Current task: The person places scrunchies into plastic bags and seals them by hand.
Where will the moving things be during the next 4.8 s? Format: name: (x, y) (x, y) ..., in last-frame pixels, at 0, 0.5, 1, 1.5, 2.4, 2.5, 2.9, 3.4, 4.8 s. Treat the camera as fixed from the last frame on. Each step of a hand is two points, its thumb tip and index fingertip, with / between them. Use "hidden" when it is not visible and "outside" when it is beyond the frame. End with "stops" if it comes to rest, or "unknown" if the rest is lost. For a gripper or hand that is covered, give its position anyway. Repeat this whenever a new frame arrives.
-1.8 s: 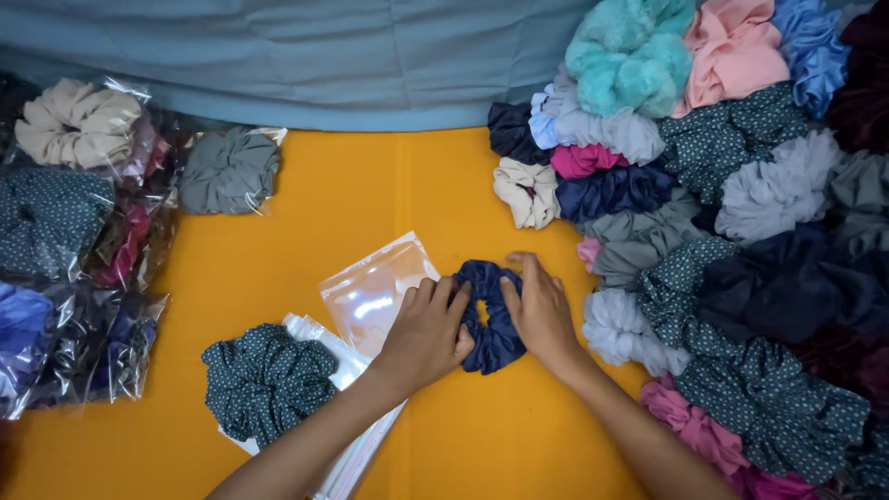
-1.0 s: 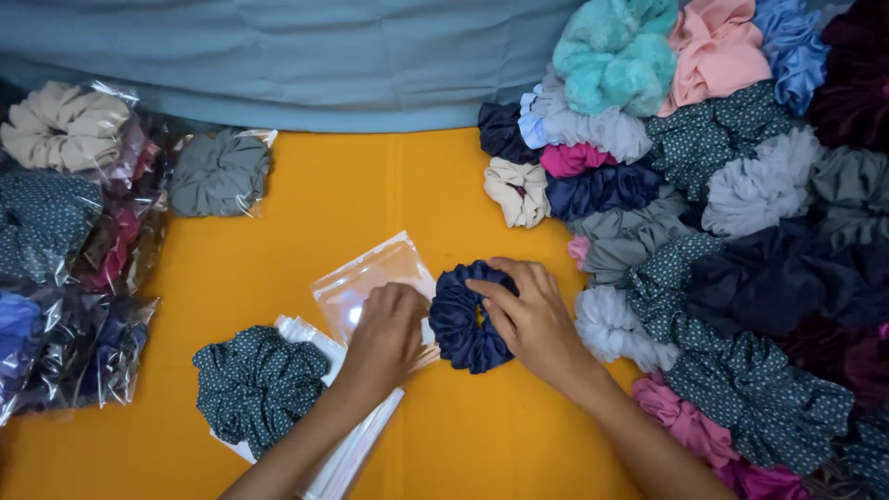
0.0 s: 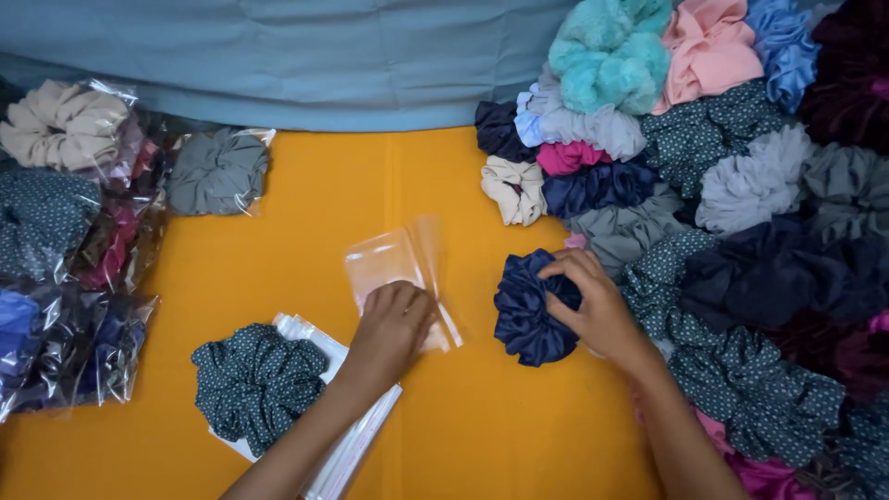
navy satin scrunchie: (538, 308) (539, 307) (513, 335) (483, 364) (461, 365) (464, 360) (471, 352) (483, 333) (478, 324)
clear plastic bag: (400, 286) (394, 276) (446, 277) (450, 276) (453, 275) (452, 272) (450, 269) (448, 267) (442, 267)
left hand: (434, 320)/(431, 311) (434, 315)/(427, 301) (459, 333)/(454, 321) (439, 330)/(451, 320) (452, 346)/(463, 314) (453, 349)/(465, 309) (435, 344)/(462, 299) (443, 340)/(469, 301) (461, 323)/(466, 283)
right hand: (547, 294)/(539, 278) (545, 293)/(540, 276) (518, 318)/(513, 307) (502, 355)/(503, 319) (472, 377)/(443, 364) (473, 361)/(461, 340) (480, 361)/(466, 335) (482, 357)/(467, 313) (476, 343)/(466, 319)

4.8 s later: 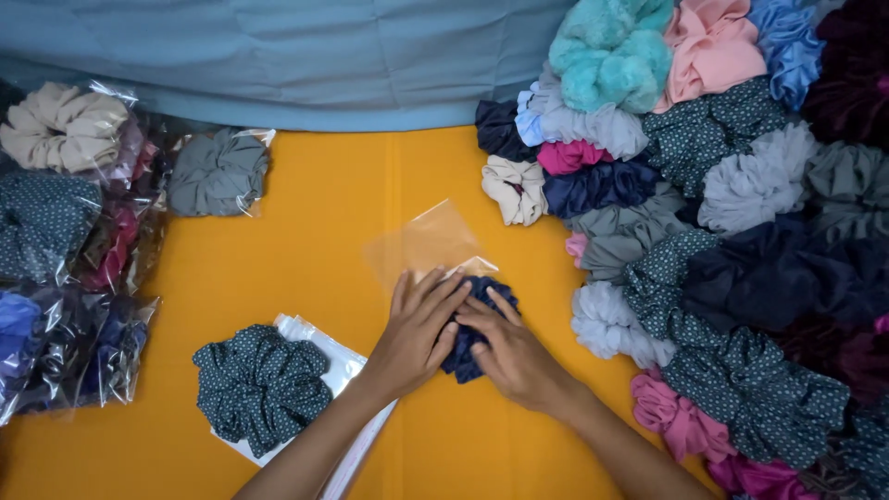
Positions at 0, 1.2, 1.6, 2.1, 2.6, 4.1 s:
navy satin scrunchie: (476, 326) (479, 306) (470, 296) (469, 294) (469, 290) (484, 295)
clear plastic bag: (440, 269) (454, 262) (460, 268) (461, 270) (458, 267) (480, 281)
left hand: (460, 326)/(465, 285) (468, 333)/(482, 291) (459, 321)/(483, 301) (434, 308)/(416, 265) (445, 337)/(426, 284) (453, 352)/(448, 305)
right hand: (474, 345)/(465, 321) (506, 308)/(515, 255) (510, 300)/(516, 269) (478, 354)/(462, 315) (470, 352)/(464, 329) (485, 368)/(478, 325)

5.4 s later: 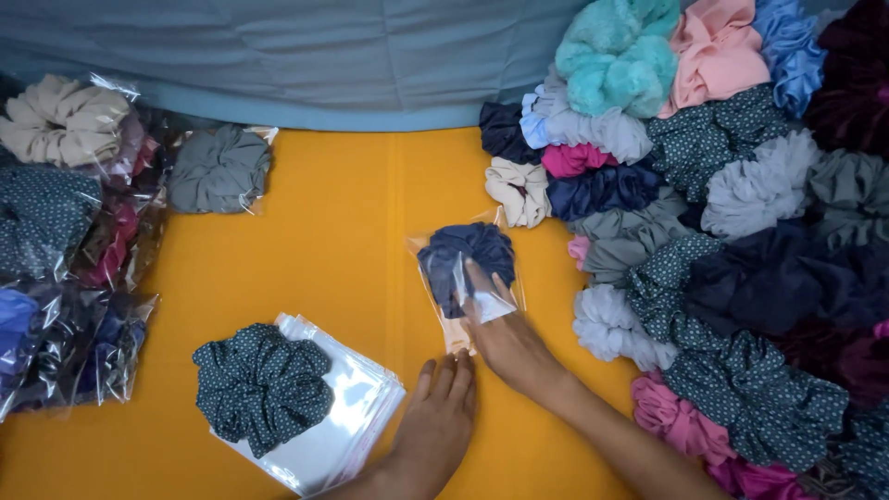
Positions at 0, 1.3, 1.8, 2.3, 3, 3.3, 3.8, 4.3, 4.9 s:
left hand: (466, 409)/(467, 366) (482, 268)/(493, 242) (493, 284)/(498, 245) (495, 298)/(505, 256) (496, 297)/(511, 258) (498, 301)/(515, 263) (499, 307)/(512, 262) (498, 315)/(510, 265) (435, 348)/(454, 333)
right hand: (465, 323)/(464, 303) (449, 312)/(446, 277) (456, 346)/(456, 309) (466, 363)/(467, 332) (530, 291)/(532, 277) (534, 294)/(531, 288) (531, 314)/(519, 313) (528, 306)/(525, 305) (526, 303)/(525, 297)

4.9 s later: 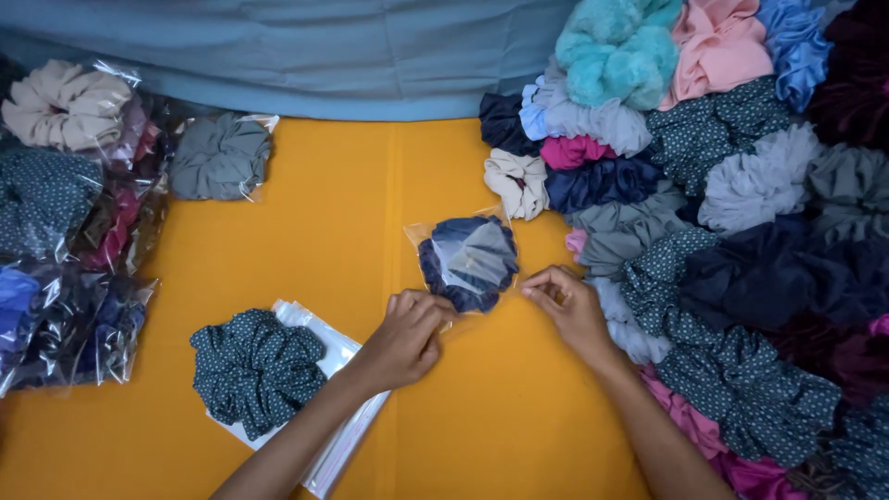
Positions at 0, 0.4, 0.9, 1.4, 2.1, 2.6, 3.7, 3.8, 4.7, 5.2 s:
navy satin scrunchie: (468, 264) (472, 263) (469, 271) (471, 263) (472, 264) (470, 260) (489, 326) stops
clear plastic bag: (467, 265) (471, 264) (467, 277) (471, 266) (472, 266) (470, 263) (489, 326) stops
left hand: (433, 340)/(452, 325) (455, 335)/(448, 329) (456, 346)/(446, 343) (430, 313)/(427, 314) (429, 305)/(431, 308) (432, 305)/(437, 297) (432, 279)/(426, 263) (429, 281)/(422, 273) (476, 320)/(471, 274) (478, 322)/(472, 277)
right hand: (525, 297)/(525, 290) (529, 294)/(527, 286) (528, 302)/(526, 295) (527, 305)/(524, 295) (534, 299)/(524, 298) (523, 303)/(519, 286) (531, 277)/(535, 261) (524, 282)/(528, 266) (520, 286)/(519, 273) (521, 282)/(519, 266)

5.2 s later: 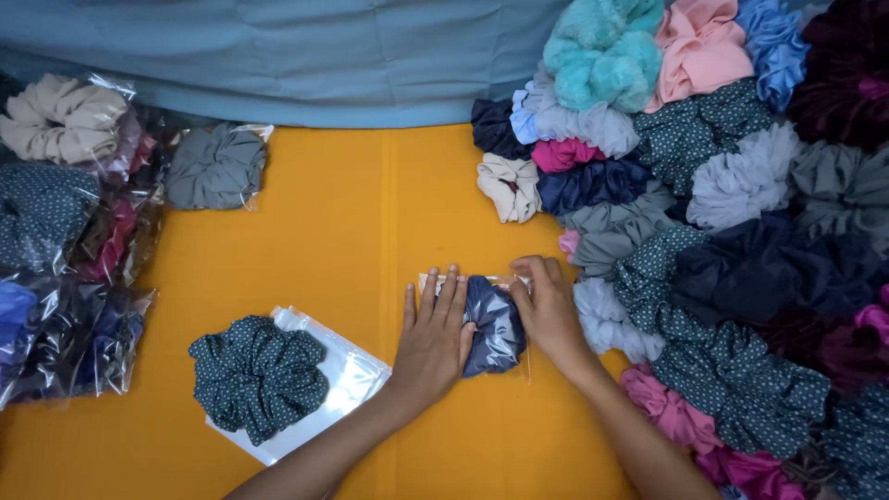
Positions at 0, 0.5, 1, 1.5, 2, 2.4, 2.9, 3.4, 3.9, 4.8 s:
navy satin scrunchie: (478, 325) (476, 325) (476, 325) (477, 324) (478, 324) (478, 324) (477, 324) (477, 322) (477, 323) (424, 288)
clear plastic bag: (478, 326) (476, 326) (476, 325) (477, 324) (478, 324) (478, 324) (477, 324) (477, 322) (477, 324) (424, 290)
left hand: (472, 323)/(466, 278) (475, 327)/(461, 278) (472, 322)/(467, 278) (473, 322)/(469, 278) (472, 321)/(469, 277) (472, 322)/(470, 278) (471, 320)/(468, 278) (467, 317)/(466, 275) (455, 319)/(424, 255) (405, 282)/(369, 248)
right hand: (515, 283)/(513, 266) (473, 328)/(487, 278) (481, 326)/(482, 277) (482, 326)/(482, 278) (482, 326)/(482, 279) (482, 325)/(482, 279) (482, 326)/(482, 278) (484, 324)/(482, 276) (508, 321)/(524, 258) (457, 289)/(471, 252)

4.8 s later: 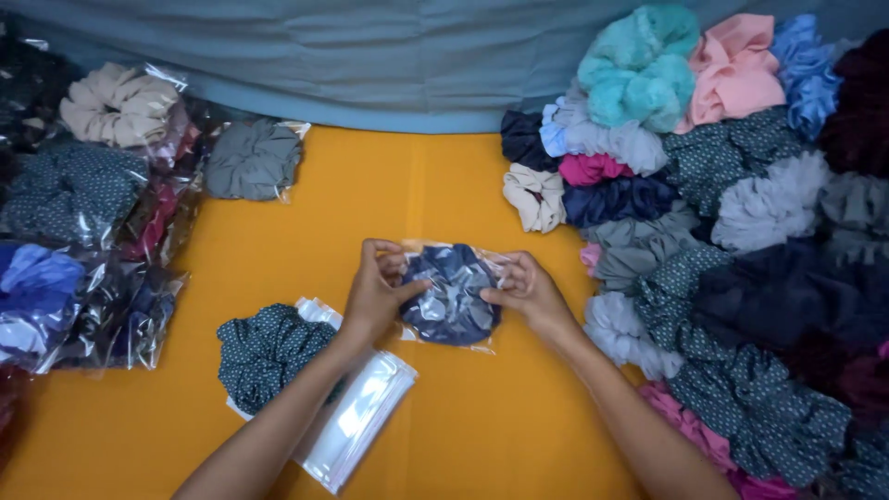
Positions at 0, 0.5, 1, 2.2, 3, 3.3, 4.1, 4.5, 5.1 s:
navy satin scrunchie: (450, 293) (299, 192) (251, 151) (238, 143) (246, 149) stops
clear plastic bag: (450, 294) (298, 192) (251, 153) (241, 147) (249, 151) stops
clear plastic bag: hidden hidden hidden hidden (330, 394) (366, 356) (369, 342) (457, 304) (455, 284)
left hand: (431, 286)/(398, 251) (273, 183)/(253, 157) (214, 140)/(203, 115) (247, 142)/(207, 113) (339, 392)/(293, 311) (340, 395)/(299, 314) (338, 396)/(312, 332) (345, 398)/(323, 333) (487, 333)/(488, 314)
right hand: (480, 297)/(495, 262) (323, 188)/(342, 162) (273, 147)/(292, 134) (320, 290)/(313, 272) (334, 329)/(329, 321) (393, 311)/(376, 289) (402, 321)/(390, 304) (506, 290)/(500, 268) (626, 145)/(631, 107)

